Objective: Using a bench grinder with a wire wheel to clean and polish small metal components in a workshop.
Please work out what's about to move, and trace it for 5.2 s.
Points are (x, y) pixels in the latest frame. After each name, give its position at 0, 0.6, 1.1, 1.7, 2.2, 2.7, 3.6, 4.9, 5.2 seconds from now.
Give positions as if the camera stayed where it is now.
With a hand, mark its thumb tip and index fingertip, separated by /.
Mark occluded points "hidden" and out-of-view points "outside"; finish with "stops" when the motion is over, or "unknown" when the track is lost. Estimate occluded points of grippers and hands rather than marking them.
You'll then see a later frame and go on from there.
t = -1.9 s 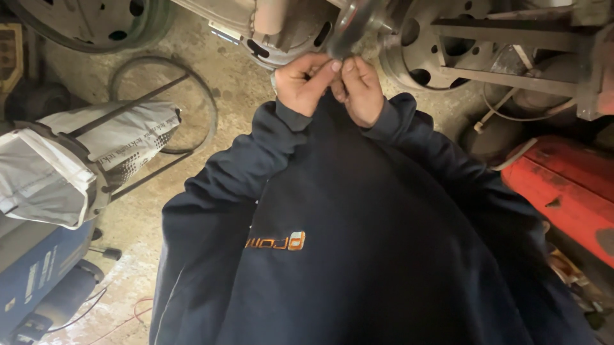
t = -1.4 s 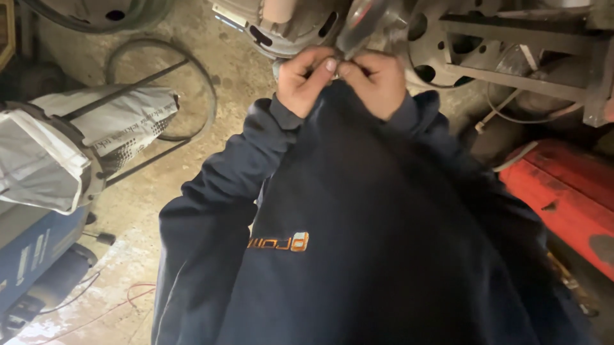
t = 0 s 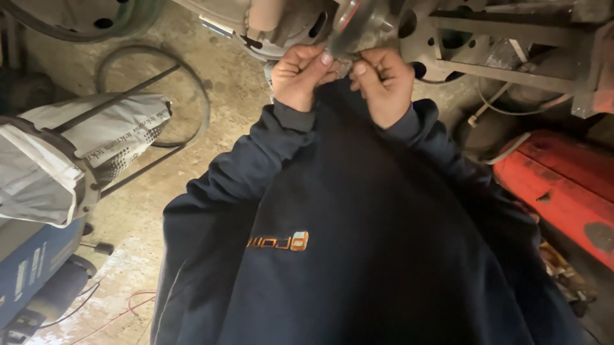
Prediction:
small brass valve stem: (343, 61) (324, 53) (344, 61) (326, 54) (329, 56) (329, 53) (330, 57) (337, 64) (342, 56)
left hand: (324, 59)/(321, 53) (309, 60)/(301, 52) (323, 60)/(308, 59) (312, 60)/(302, 51) (316, 66)/(308, 53) (314, 59)/(304, 52) (316, 64)/(304, 58) (322, 71)/(314, 62) (327, 63)/(317, 56)
right hand: (359, 64)/(360, 61) (344, 59)/(346, 57) (354, 65)/(362, 56) (345, 58)/(351, 54) (347, 61)/(342, 64) (344, 62)/(341, 58) (347, 65)/(349, 52) (349, 77)/(348, 69) (356, 61)/(353, 55)

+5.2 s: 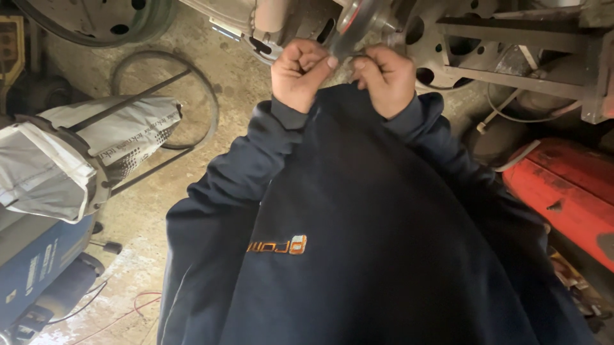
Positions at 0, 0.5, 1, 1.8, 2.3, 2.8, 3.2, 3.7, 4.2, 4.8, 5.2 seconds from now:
small brass valve stem: (346, 58) (329, 53) (335, 54) (408, 110) hidden hidden hidden hidden hidden hidden hidden
small brass valve stem: hidden hidden hidden hidden hidden hidden hidden hidden hidden (361, 116) (311, 105)
left hand: (332, 65)/(322, 58) (318, 62)/(306, 56) (320, 60)/(305, 57) (393, 118)/(400, 100) (463, 174)/(473, 162) (469, 179)/(477, 169) (466, 180)/(474, 168) (450, 177)/(454, 164) (443, 165)/(446, 152) (347, 118)/(350, 114) (297, 107)/(302, 102)
right hand: (360, 63)/(357, 58) (345, 60)/(348, 55) (346, 58)/(358, 48) (419, 117)/(426, 110) unknown

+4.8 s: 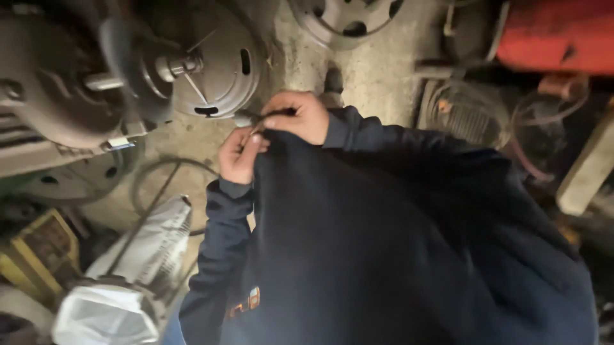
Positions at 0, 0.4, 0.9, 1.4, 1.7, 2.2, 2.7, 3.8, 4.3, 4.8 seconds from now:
small brass valve stem: (261, 125) (217, 145) (205, 133) (178, 112) (178, 110) (184, 107) (191, 104) (189, 104) (182, 112) (184, 114)
left hand: (256, 133)/(258, 127) (210, 154)/(215, 146) (201, 147)/(200, 137) (175, 128)/(175, 119) (173, 124)/(172, 113) (175, 120)/(177, 111) (185, 115)/(188, 104) (184, 118)/(190, 109) (176, 125)/(186, 119) (172, 126)/(186, 129)
right hand: (265, 123)/(264, 108) (226, 157)/(228, 142) (216, 139)/(215, 129) (198, 114)/(196, 109) (196, 113)/(197, 108) (203, 110)/(203, 108) (204, 105)/(199, 97) (194, 104)/(201, 100) (187, 109)/(197, 105) (192, 117)/(193, 106)

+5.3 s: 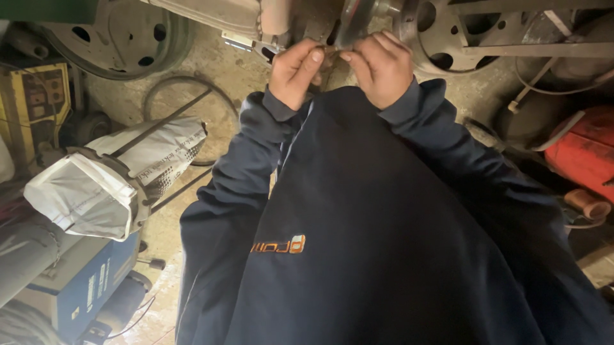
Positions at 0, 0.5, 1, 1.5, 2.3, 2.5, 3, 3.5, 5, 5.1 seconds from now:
left hand: (319, 56)/(326, 58) (329, 53)/(338, 49) (326, 52)/(335, 60) (314, 50)/(323, 63) (322, 42)/(332, 63) (318, 43)/(329, 63) (317, 40)/(321, 62) (317, 42)/(319, 67) (328, 49)/(333, 51) (326, 48)/(330, 51)
right hand: (344, 52)/(352, 53) (356, 47)/(363, 45) (352, 49)/(359, 48) (344, 52)/(353, 54) (357, 50)/(365, 51) (353, 49)/(361, 50) (351, 49)/(361, 52) (352, 48)/(360, 53) (357, 51)/(360, 57) (354, 52)/(356, 57)

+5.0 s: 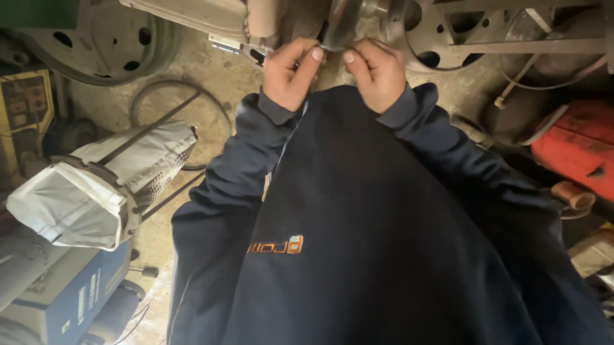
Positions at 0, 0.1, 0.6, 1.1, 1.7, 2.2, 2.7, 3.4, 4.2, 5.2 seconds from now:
small brass valve stem: (333, 48) (330, 49) (324, 50) (336, 54) (334, 48) (333, 50) (334, 49) (330, 81) (324, 80) (333, 53)
left hand: (317, 53)/(322, 54) (315, 52)/(319, 54) (309, 53)/(311, 62) (314, 56)/(319, 70) (314, 47)/(321, 65) (312, 43)/(316, 66) (313, 39)/(319, 71) (325, 99)/(327, 91) (318, 86)/(311, 74) (325, 60)/(318, 52)
right hand: (346, 54)/(349, 60) (343, 54)/(345, 59) (335, 56)/(344, 61) (344, 61)/(352, 50) (342, 53)/(351, 57) (352, 45)/(346, 68) (356, 37)/(360, 68) (334, 75)/(347, 85) (331, 86)/(332, 77) (341, 54)/(340, 54)

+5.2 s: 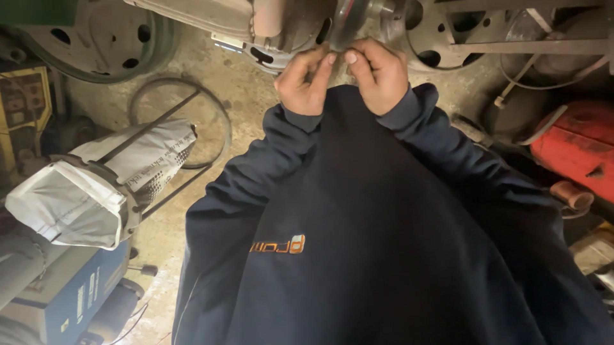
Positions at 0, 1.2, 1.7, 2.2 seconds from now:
left hand: (332, 60)/(325, 52) (332, 61)/(326, 56) (331, 68)/(326, 65) (332, 64)/(326, 58)
right hand: (349, 55)/(348, 55) (355, 46)/(365, 73) (349, 58)/(347, 74) (343, 62)/(345, 55)

